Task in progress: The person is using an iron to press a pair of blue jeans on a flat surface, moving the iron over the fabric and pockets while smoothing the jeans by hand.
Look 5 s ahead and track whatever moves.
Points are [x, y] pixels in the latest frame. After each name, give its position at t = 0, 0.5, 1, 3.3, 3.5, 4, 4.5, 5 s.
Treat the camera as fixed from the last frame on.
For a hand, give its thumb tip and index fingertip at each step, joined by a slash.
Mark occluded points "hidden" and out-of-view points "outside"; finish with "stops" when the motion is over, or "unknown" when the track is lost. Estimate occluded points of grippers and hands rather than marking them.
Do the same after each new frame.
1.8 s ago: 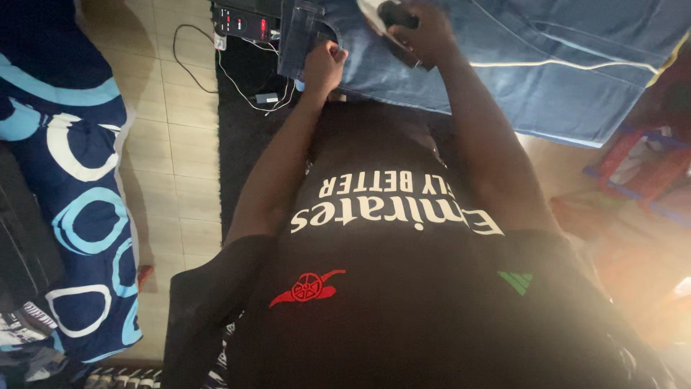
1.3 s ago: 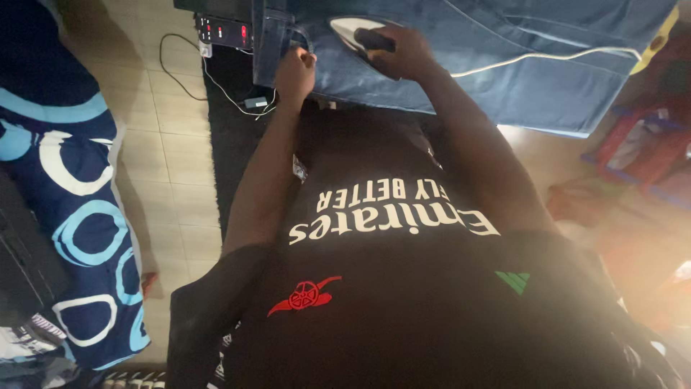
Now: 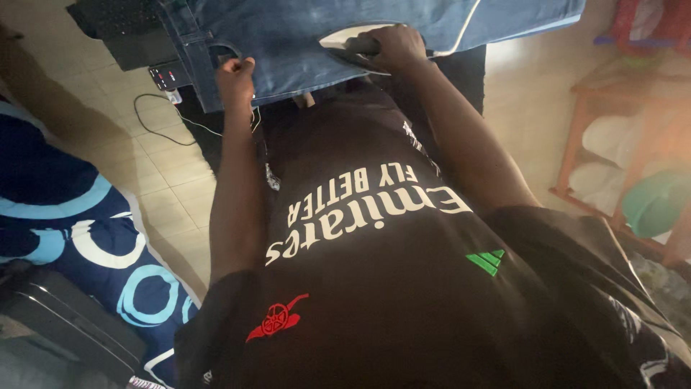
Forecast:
white and black clothes iron: [362, 46] [366, 49] [367, 36] [391, 2] [395, 1] [400, 8] [391, 25] [370, 49]
left hand: [252, 59]/[250, 69] [258, 56]/[227, 49] [306, 83]/[268, 24] stops
right hand: [362, 59]/[362, 40] [378, 57]/[371, 38] [374, 51]/[374, 27] outside outside [405, 14]/outside [396, 32]/[401, 16] [379, 52]/[378, 37]

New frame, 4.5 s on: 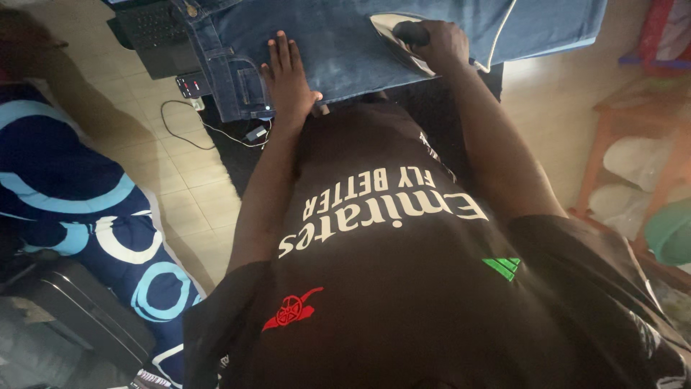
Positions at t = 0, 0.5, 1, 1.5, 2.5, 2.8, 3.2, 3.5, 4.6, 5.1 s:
white and black clothes iron: [407, 39] [387, 61] [395, 52] [372, 50] [422, 18] [426, 18] [435, 22] [440, 22] outside outside
left hand: [322, 96]/[290, 40] [323, 95]/[289, 40] [322, 90]/[289, 34] [326, 94]/[293, 41] [314, 91]/[288, 49] [312, 92]/[287, 52] [312, 96]/[289, 56] stops
right hand: [412, 46]/[418, 31] [395, 65]/[394, 50] [401, 60]/[403, 41] [376, 65]/[385, 40] [423, 27]/[433, 7] [430, 25]/[437, 8] [442, 29]/[441, 12] [446, 30]/[449, 12] outside outside

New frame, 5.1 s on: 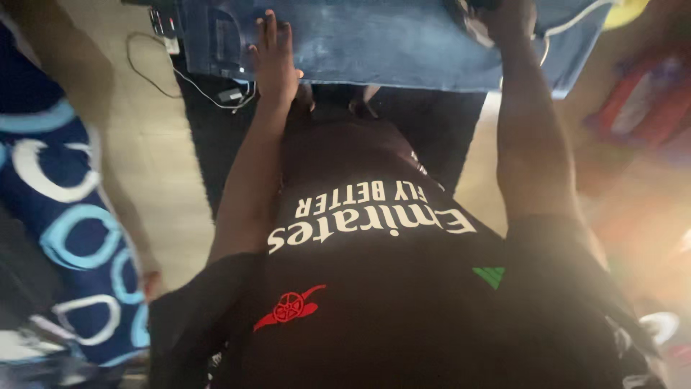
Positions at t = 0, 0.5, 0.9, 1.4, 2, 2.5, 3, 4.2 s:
white and black clothes iron: [477, 15] [434, 26] [396, 38] [378, 38] [362, 33] [342, 40] [341, 27] [366, 26]
left hand: [303, 71]/[288, 24] [302, 68]/[283, 23] [307, 70]/[287, 27] [294, 52]/[269, 32] [301, 42]/[292, 41] [302, 41]/[295, 41] stops
right hand: [480, 10]/outside [440, 35]/[446, 20] [400, 45]/[397, 28] [387, 47]/[390, 28] [364, 46]/[367, 22] [346, 58]/[351, 29] [341, 38]/[347, 10] [359, 24]/outside

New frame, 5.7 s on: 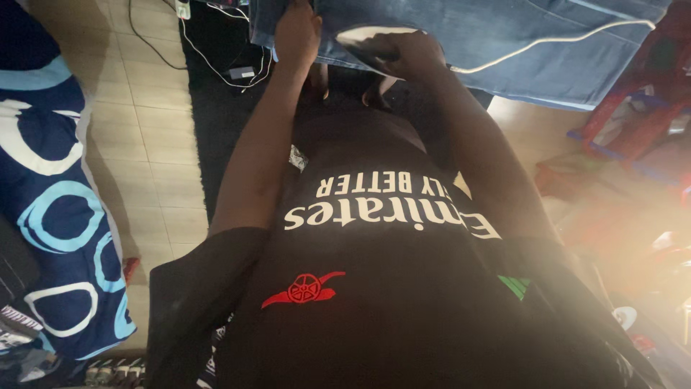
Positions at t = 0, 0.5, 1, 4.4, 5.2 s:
white and black clothes iron: [374, 46] [370, 48] [369, 42] [409, 31] [431, 44]
right hand: [381, 60]/[378, 37] [373, 67]/[373, 41] [368, 57]/[375, 36] [423, 50]/[417, 25] [433, 39]/[434, 33]

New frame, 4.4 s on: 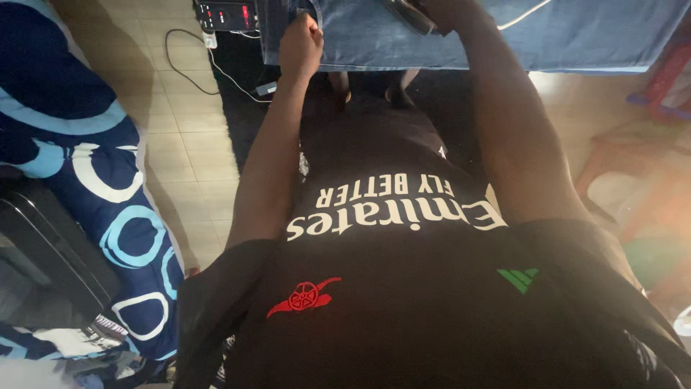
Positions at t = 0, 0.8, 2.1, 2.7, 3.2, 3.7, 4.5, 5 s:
white and black clothes iron: [415, 13] [438, 22] [434, 22] [427, 22] [441, 22] [443, 8] [444, 2] [452, 1]
left hand: [318, 30]/[312, 29] [318, 30]/[311, 28] [306, 27]/[296, 21] [362, 49]/outside [356, 57]/outside [350, 54]/outside [330, 54]/outside [320, 49]/outside
right hand: [432, 29]/[422, 4] [440, 16]/[441, 10] [434, 23]/[451, 10] [432, 29]/[447, 14] [443, 25]/[459, 12] [446, 17]/outside [444, 15]/outside [456, 11]/outside

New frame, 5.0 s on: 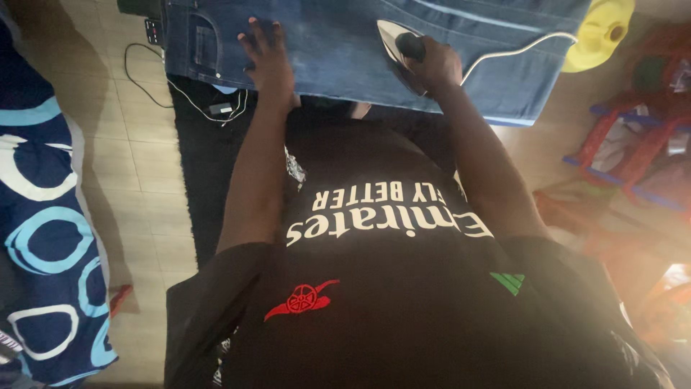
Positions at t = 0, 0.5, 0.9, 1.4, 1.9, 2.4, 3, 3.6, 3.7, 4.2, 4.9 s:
white and black clothes iron: [405, 51] [417, 48] [424, 50] [441, 55] [445, 43] [452, 39] [449, 50] [417, 74] [416, 66] [415, 43] [388, 78]
left hand: [286, 74]/[276, 25] [277, 61]/[271, 21] [279, 63]/[271, 19] [281, 72]/[270, 17] [284, 80]/[267, 24] [293, 87]/[283, 60] [295, 96]/[288, 95] [305, 86]/[308, 88] [301, 87]/[308, 89] [309, 87]/[312, 90] [301, 84]/[304, 91]
right hand: [408, 60]/[418, 42] [418, 56]/[429, 41] [426, 61]/[439, 46] [444, 65]/[455, 52] [450, 51]/[462, 34] [458, 47]/[470, 33] [452, 60]/[462, 49] [419, 76]/[424, 63] [419, 75]/[424, 60] [418, 52]/[429, 37] [390, 84]/[394, 71]

